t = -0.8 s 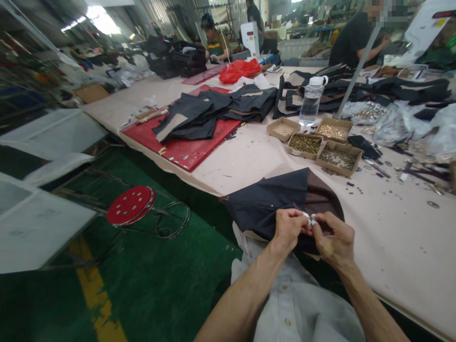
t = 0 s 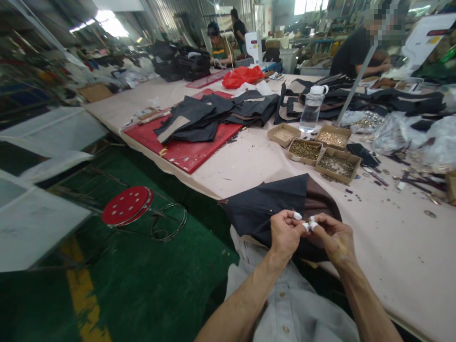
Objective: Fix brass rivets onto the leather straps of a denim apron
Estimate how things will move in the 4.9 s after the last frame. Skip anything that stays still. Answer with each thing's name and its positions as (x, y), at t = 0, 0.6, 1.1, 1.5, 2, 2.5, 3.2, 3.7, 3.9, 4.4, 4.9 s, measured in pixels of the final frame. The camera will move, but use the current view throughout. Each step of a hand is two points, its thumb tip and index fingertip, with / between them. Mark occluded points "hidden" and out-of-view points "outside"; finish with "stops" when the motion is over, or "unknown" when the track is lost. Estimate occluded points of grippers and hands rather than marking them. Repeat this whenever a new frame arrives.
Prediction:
short leather strap with metal buckle: (309, 224) (312, 223) (312, 226) (315, 224) (314, 227) (312, 229) (302, 223) (307, 216) (312, 212) (316, 208) (315, 208)
left hand: (310, 227)/(301, 218) (311, 222)/(309, 219) (309, 227)/(313, 228) (310, 227)/(310, 223) (314, 228)/(314, 228) (311, 229)/(311, 229) (302, 225)/(302, 225) (307, 216)/(307, 217) (312, 212)/(312, 214) (316, 208)/(312, 210) (312, 210)/(312, 210)
right hand: (312, 225)/(312, 224) (318, 223)/(318, 220) (318, 228)/(316, 225) (323, 225)/(323, 222) (319, 227)/(321, 222) (316, 229)/(317, 226) (309, 225)/(308, 222) (310, 219)/(310, 215) (316, 217)/(317, 213) (322, 211)/(316, 212) (320, 209)/(313, 208)

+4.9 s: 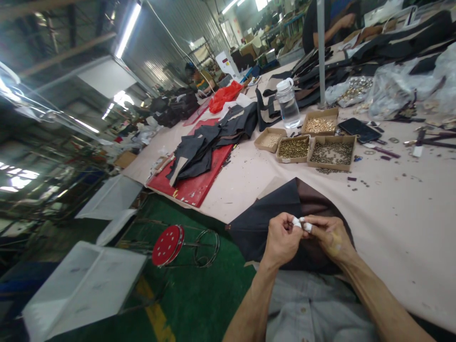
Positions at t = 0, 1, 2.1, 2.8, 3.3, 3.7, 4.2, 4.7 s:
short leather strap with metal buckle: (301, 224) (301, 227) (297, 234) (310, 237) (315, 235) (316, 241) (318, 235) (326, 238)
left hand: (299, 227)/(300, 227) (304, 233)/(300, 224) (289, 229)/(289, 226) (306, 242)/(307, 238) (312, 240)/(312, 237) (312, 239)/(316, 240) (313, 237)/(315, 236) (319, 239)/(320, 236)
right hand: (305, 226)/(301, 223) (305, 230)/(304, 223) (311, 237)/(306, 236) (318, 238)/(313, 237) (319, 236)/(319, 234) (320, 236)/(320, 235) (323, 239)/(322, 237) (333, 240)/(333, 235)

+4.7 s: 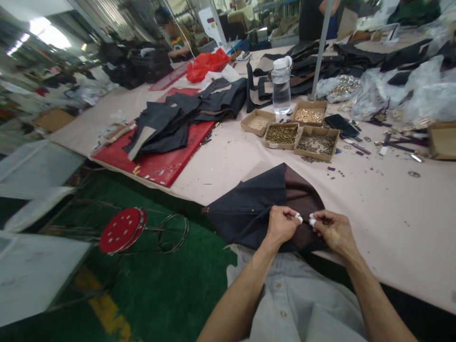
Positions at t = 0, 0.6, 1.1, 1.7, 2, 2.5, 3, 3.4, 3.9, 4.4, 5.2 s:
dark denim apron with brown lining: (264, 201) (264, 201) (264, 201) (264, 201) (264, 201) (264, 201) (264, 201) (256, 205) (257, 207) (256, 204) (247, 199)
short leather strap with metal buckle: (306, 220) (304, 219) (304, 220) (301, 219) (302, 218) (301, 218) (293, 213) (289, 214) (288, 218) (287, 214) (289, 212)
left hand: (300, 221)/(301, 219) (298, 220)/(297, 219) (299, 220)/(298, 220) (300, 221)/(299, 218) (299, 223)/(300, 219) (299, 222)/(300, 217) (292, 216)/(289, 211) (285, 214)/(281, 211) (282, 221)/(285, 216) (280, 217)/(284, 214) (274, 209)/(276, 204)
right hand: (312, 222)/(311, 218) (310, 222)/(309, 218) (309, 222)/(309, 217) (306, 220)/(305, 220) (308, 223)/(310, 224) (307, 221)/(309, 223) (300, 217)/(299, 214) (296, 221)/(292, 216) (295, 220)/(294, 218) (289, 214)/(291, 218) (319, 192)/(319, 191)

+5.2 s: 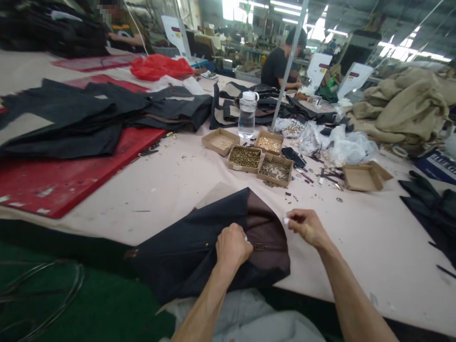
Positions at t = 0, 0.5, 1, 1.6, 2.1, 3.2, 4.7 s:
dark denim apron with brown lining: (217, 237) (217, 236) (224, 242) (221, 244) (220, 246) (220, 252) (236, 242)
short leather strap with metal buckle: (259, 246) (258, 245) (258, 252) (253, 254) (251, 253) (249, 251) hidden
left hand: (242, 244)/(244, 237) (240, 244)/(243, 238) (244, 253)/(244, 245) (249, 253)/(245, 247) (243, 257)/(246, 250) (240, 253)/(243, 247) outside
right hand: (288, 221)/(286, 220) (317, 195)/(317, 197) unknown

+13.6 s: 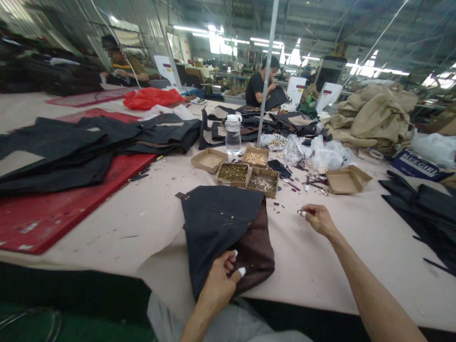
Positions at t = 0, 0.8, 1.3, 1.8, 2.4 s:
small leather strap piece: hidden (297, 179) (286, 198) (256, 269) (258, 272)
left hand: (241, 271)/(237, 254) (233, 265)/(233, 255) (238, 260)/(236, 253) (254, 273)/(253, 269) (252, 284)/(261, 282)
right hand: (308, 215)/(303, 212) (300, 180)/(300, 179) (288, 201)/(287, 200) (261, 275)/(263, 272) (261, 270)/(261, 265)

